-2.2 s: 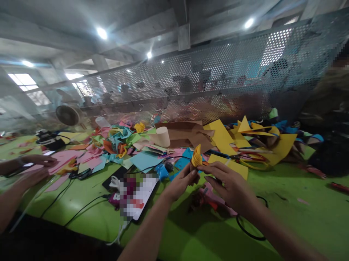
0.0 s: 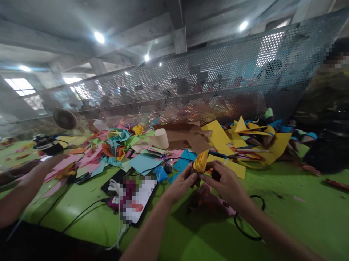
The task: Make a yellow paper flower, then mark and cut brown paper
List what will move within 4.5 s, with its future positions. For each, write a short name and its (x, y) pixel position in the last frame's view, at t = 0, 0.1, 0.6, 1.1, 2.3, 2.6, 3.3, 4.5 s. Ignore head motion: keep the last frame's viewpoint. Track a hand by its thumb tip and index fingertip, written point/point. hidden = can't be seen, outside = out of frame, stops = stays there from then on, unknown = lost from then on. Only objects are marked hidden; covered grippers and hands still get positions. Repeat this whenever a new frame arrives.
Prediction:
yellow paper flower: (200, 163) (201, 163) (200, 163) (201, 162) (204, 163) (206, 166) (206, 170) (206, 171)
left hand: (198, 174)/(200, 168) (197, 173)/(201, 168) (199, 173)/(204, 167) (200, 173)/(204, 167) (200, 173)/(203, 172) (200, 173)/(204, 171) (201, 175)/(204, 174) (201, 175)/(202, 177)
right hand: (201, 173)/(201, 169) (201, 173)/(201, 169) (202, 172)/(201, 168) (202, 172)/(202, 169) (207, 169)/(206, 164) (208, 172)/(204, 169) (208, 173)/(208, 181) (207, 174)/(207, 181)

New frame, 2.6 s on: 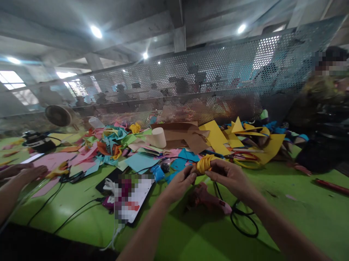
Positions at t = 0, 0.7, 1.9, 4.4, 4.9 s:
right hand: (205, 172)/(201, 168) (205, 172)/(205, 181) (204, 173)/(205, 180) (209, 168)/(210, 167) (207, 171)/(205, 174)

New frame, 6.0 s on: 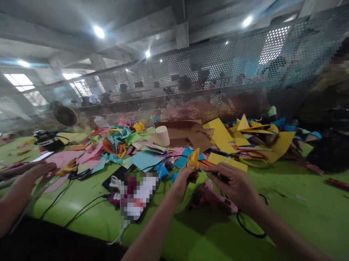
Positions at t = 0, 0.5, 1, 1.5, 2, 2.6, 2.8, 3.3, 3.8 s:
yellow paper flower: (193, 159) (195, 160) (198, 160) (201, 162) (200, 162) (200, 162) (200, 162) (199, 162) (204, 162)
left hand: (195, 166)/(196, 171) (195, 166)/(198, 171) (194, 164)/(200, 173) (196, 165)/(198, 176) (195, 165)/(201, 174) (195, 165)/(202, 173) (195, 165)/(202, 173) (194, 164)/(200, 171) (201, 169)/(204, 170)

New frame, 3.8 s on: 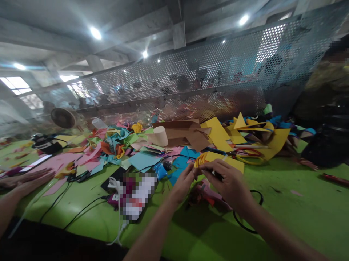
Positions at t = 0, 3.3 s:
yellow paper flower: (200, 161) (196, 177)
pink hot glue gun: (212, 195) (227, 167)
left hand: (198, 168)/(201, 169) (188, 168)/(193, 172)
right hand: (204, 170)/(200, 170) (227, 177)/(218, 170)

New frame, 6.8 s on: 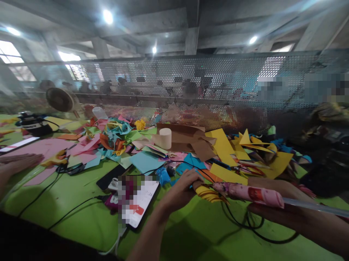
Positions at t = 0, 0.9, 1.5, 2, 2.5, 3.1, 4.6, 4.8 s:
right hand: (249, 206)/(233, 189) (250, 206)/(227, 184) (251, 208)/(233, 189) unknown

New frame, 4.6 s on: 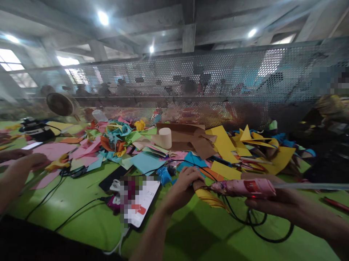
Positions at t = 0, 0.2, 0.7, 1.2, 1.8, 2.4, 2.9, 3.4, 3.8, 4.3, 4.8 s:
yellow paper flower: (208, 196) (207, 196) (207, 195) (206, 187) (211, 185) (216, 189) (216, 190) (215, 189) (215, 189) (211, 175) (208, 172)
pink hot glue gun: (245, 188) (247, 188) (251, 189) (243, 186) (243, 196) stops
left hand: (201, 182)/(206, 187) (202, 182)/(205, 187) (203, 183)/(205, 187) (197, 182)/(201, 181) (203, 188)/(206, 180) (205, 192)/(213, 185) (221, 204)/(218, 188) (221, 203)/(217, 189) (221, 202)/(216, 190) (206, 183)/(208, 173) (212, 188)/(209, 169)
right hand: (246, 203)/(225, 182) (248, 204)/(226, 183) (249, 205)/(228, 185) (244, 189)/(246, 204) (243, 194)/(247, 196) (223, 187)/(225, 184) (223, 183)/(224, 182) (222, 181)/(224, 183) (221, 181)/(224, 182) (219, 179)/(220, 166) (221, 178)/(219, 168)

